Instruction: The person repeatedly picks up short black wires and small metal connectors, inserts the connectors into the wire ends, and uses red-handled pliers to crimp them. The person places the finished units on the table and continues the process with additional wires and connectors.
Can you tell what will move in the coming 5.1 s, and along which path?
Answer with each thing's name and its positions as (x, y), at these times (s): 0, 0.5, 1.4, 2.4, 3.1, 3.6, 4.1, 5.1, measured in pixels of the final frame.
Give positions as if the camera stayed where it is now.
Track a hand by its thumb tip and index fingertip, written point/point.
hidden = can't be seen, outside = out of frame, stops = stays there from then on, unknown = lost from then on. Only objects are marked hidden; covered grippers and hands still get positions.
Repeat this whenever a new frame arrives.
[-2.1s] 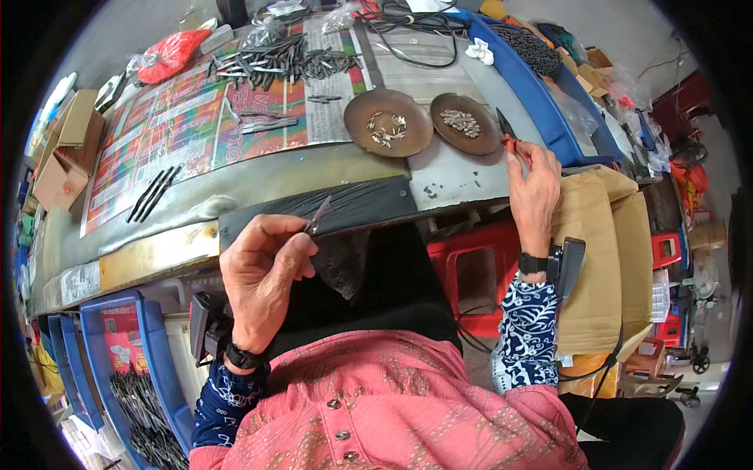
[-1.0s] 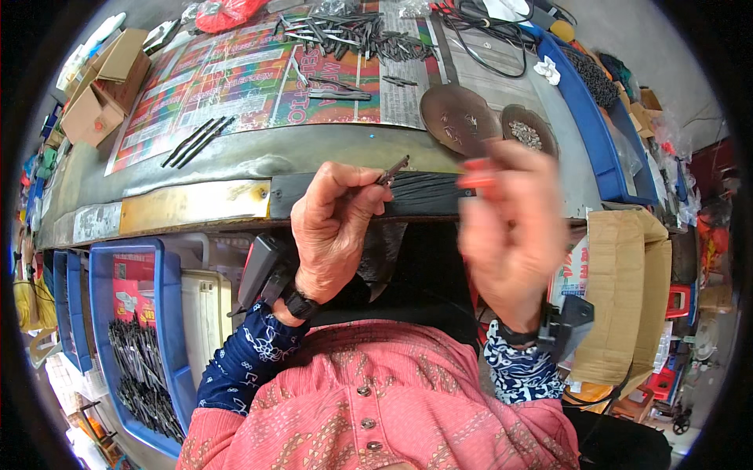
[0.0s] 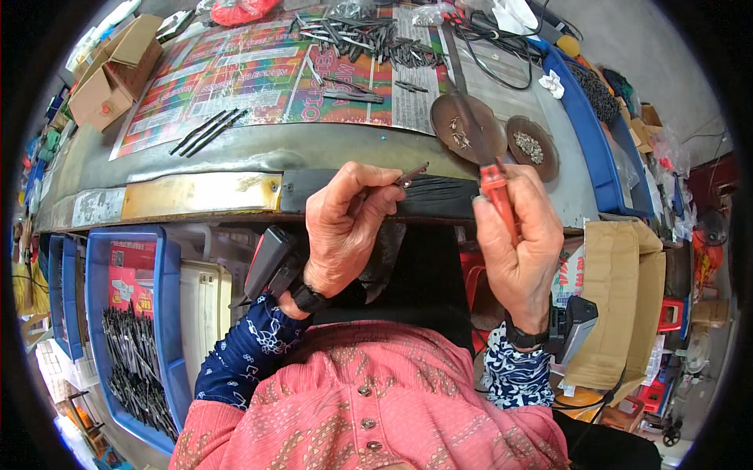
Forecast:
red-handled pliers: (492, 179) (508, 195) (572, 189) (566, 178) (572, 183) stops
thin black strip: (406, 179) (351, 193) hidden hidden hidden (210, 125) stops
thin black strip: (353, 94) (353, 94) (353, 94) (353, 94) (353, 94) (357, 102) (349, 111) (369, 205)
left hand: (396, 191)/(395, 179) (330, 203)/(337, 193) (356, 173)/(360, 170) (234, 109)/(232, 105) (342, 101)/(342, 98) (339, 108)/(338, 99) (333, 128)/(334, 117) (359, 220)/(358, 212)
right hand: (478, 206)/(487, 186) (497, 211)/(508, 207) (564, 194)/(570, 202) (560, 188)/(573, 188) (499, 176)/(509, 166) (463, 171)/(474, 148) (463, 171)/(466, 155) (480, 159)/(486, 152)

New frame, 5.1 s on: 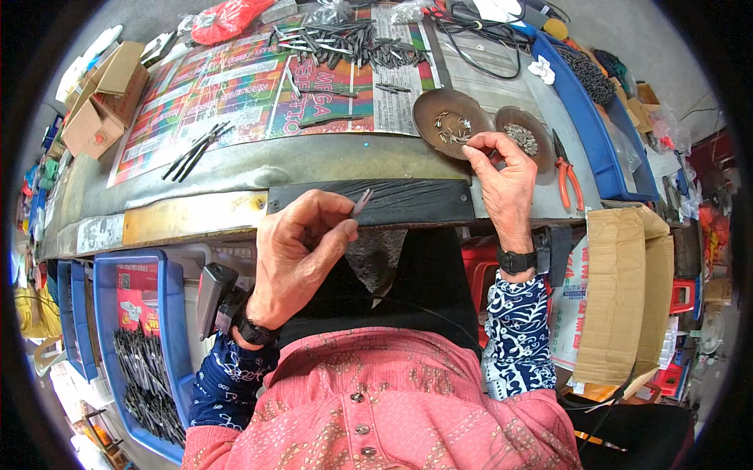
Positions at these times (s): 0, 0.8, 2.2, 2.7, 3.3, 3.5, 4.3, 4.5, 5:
thin black strip: (358, 207) (383, 223) (390, 223) (391, 222) (390, 219) (393, 215) stops
small metal connector: (466, 145) (394, 212) (400, 210) (399, 212) (400, 209) stops
left hand: (350, 223)/(349, 215) (376, 241)/(383, 227) (376, 248)/(383, 228) (379, 248)/(385, 227) (382, 241)/(382, 221) stops
right hand: (467, 151)/(472, 144) (402, 218)/(401, 201) (402, 215)/(405, 201) (400, 216)/(402, 215) (408, 210)/(409, 206) (406, 212)/(409, 207) (410, 211)/(412, 207) stops

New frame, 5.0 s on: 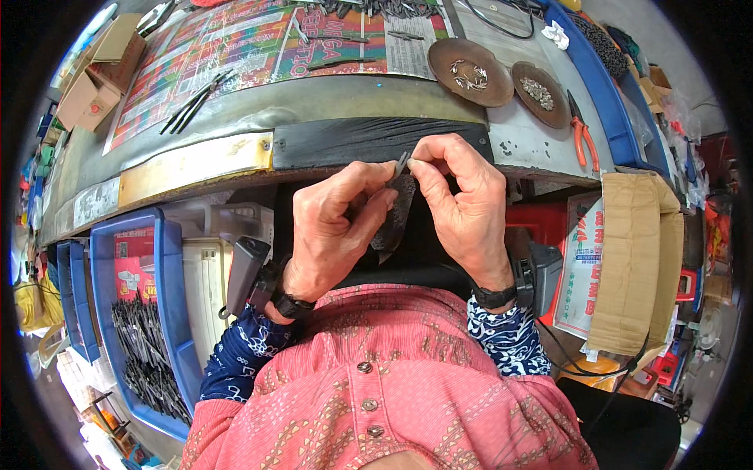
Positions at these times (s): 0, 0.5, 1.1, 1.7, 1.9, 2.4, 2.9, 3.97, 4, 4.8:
thin black strip: (399, 168) (400, 169) (397, 179) (388, 151) (385, 149) hidden hidden (373, 175) (376, 176) (380, 181)
short black end piece: (400, 36) (400, 36) (400, 36) (400, 36) (400, 36) (400, 36) (399, 43) (402, 155) (403, 157) (388, 168)
small metal connector: (408, 160) (409, 158) (402, 165) (393, 145) hidden hidden hidden (378, 172) (379, 173) hidden
left hand: (387, 196)/(389, 175) (391, 201)/(392, 182) (382, 200)/(393, 183) (382, 161)/(379, 145) (380, 161)/(375, 147) (362, 155)/(347, 170) (358, 157)/(348, 168) (370, 181)/(367, 193) (372, 183)/(369, 195) (376, 188)/(374, 195)
right hand: (417, 160)/(419, 155) (412, 163)/(416, 157) (404, 169)/(399, 153) (397, 149)/(396, 143) (403, 130)/(401, 123) (420, 38)/(420, 36) (422, 43)/(427, 42) (415, 132)/(406, 126) (416, 135)/(407, 128) (405, 148)/(395, 144)

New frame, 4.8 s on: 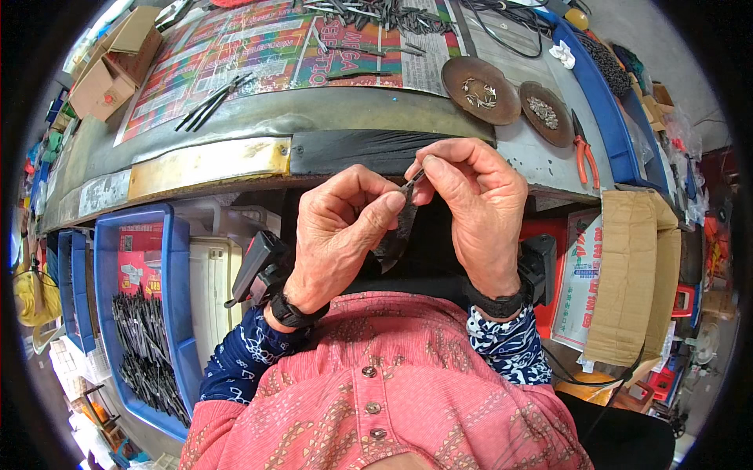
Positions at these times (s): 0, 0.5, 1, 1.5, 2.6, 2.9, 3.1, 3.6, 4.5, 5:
red-handled pliers: (581, 146) (581, 146) (581, 146) (579, 144) (552, 123) (621, 134) (488, 137) (599, 151) (586, 147) (586, 147)
thin black strip: (404, 189) (401, 192) (403, 167) (421, 137) (425, 130) (425, 130) (427, 136) (415, 131) (422, 153) (426, 155)
short black end piece: (415, 177) (411, 184) (416, 154) (435, 126) (439, 119) (437, 122) (441, 128) (428, 119) (436, 142) (443, 146)
left hand: (400, 196)/(397, 203) (400, 199)/(395, 207) (394, 176)/(396, 176) (411, 151)/(413, 146) (417, 138)/(416, 135) (421, 139)/(417, 135) (420, 146)/(414, 143) (404, 144)/(409, 135) (404, 172)/(415, 152) (398, 171)/(416, 157)
right hand: (430, 160)/(421, 155) (420, 164)/(418, 159) (526, 149)/(529, 139) (572, 154)/(588, 143) (502, 129)/(523, 109) (547, 141)/(566, 124) (474, 151)/(487, 138) (587, 156)/(593, 165) (530, 138)/(549, 121) (539, 137)/(544, 128)

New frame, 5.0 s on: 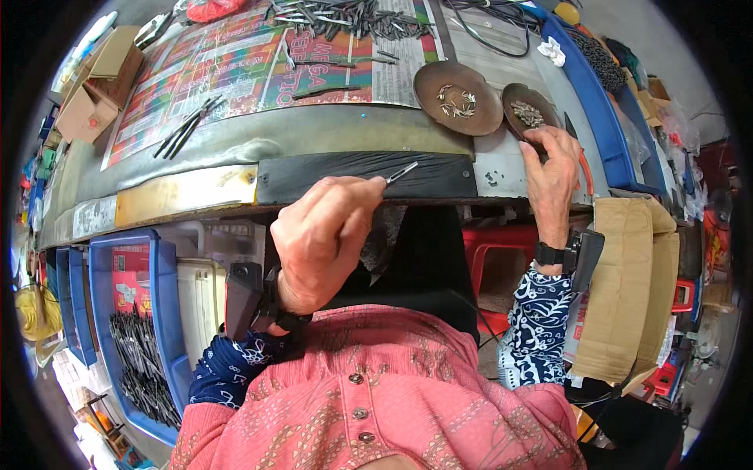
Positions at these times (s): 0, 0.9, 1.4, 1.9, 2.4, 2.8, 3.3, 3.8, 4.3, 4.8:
thin black strip: (391, 179) (389, 193) (384, 202) (378, 214) (366, 201) (362, 203) (350, 198) (343, 203) (343, 199) (347, 195)
short black end piece: (407, 169) (406, 170) (403, 179) (400, 195) (385, 174) (383, 178) (373, 173) (370, 174) stops
tiny metal pin: hidden (390, 202) (383, 208) (375, 222) (372, 202) (373, 202) (364, 200) (358, 200) (356, 201) hidden
left hand: (363, 196)/(378, 183) (375, 204)/(381, 186) (373, 215)/(381, 199) (355, 216)/(367, 208) (353, 214)/(361, 197) (354, 215)/(360, 201) (346, 212)/(352, 198) (341, 215)/(348, 198) stops
right hand: (525, 143)/(530, 133) (396, 207)/(402, 192) (388, 212)/(395, 202) (386, 214)/(424, 195) (372, 205)/(385, 196) (368, 202)/(379, 198) (368, 200)/(397, 152) (352, 180)/(390, 126) (343, 206)/(371, 199) (337, 199)/(362, 202)

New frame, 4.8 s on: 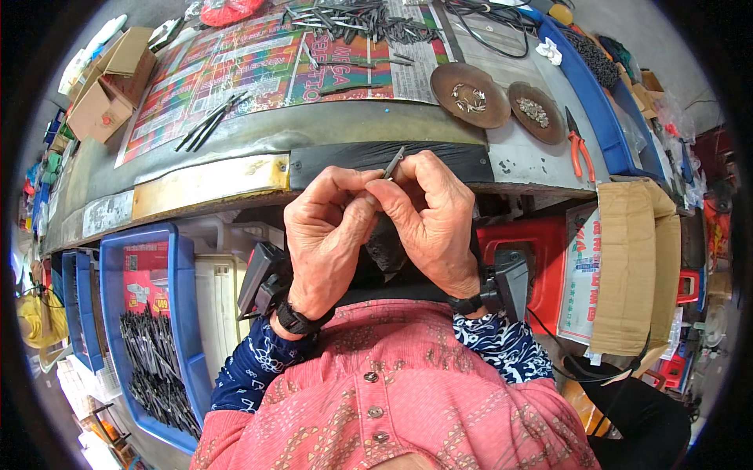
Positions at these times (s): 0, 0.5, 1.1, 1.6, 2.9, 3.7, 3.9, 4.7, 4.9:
thin black strip: (389, 170) (407, 168) (406, 155) (393, 161) (237, 102) (220, 118) stops
thin black strip: (349, 88) (349, 88) (349, 88) (349, 88) (349, 88) (349, 88) (349, 88) (374, 88) (399, 124)
small metal connector: hidden hidden hidden hidden hidden hidden hidden (482, 124) (472, 137)
left hand: (374, 194)/(379, 183) (380, 195)/(384, 184) (377, 178)/(386, 168) (362, 183)/(378, 172) (225, 117)/(226, 116) (317, 108)/(313, 105) (334, 94)/(333, 90) (363, 92)/(361, 85) (378, 133)/(380, 129)
right hand: (373, 180)/(395, 184) (394, 166)/(417, 180) (449, 140)/(463, 158) (447, 143)/(464, 158) (476, 131)/(486, 123) (463, 129)/(471, 111) (463, 131)/(470, 112) (485, 129)/(490, 124) (474, 142)/(482, 135)

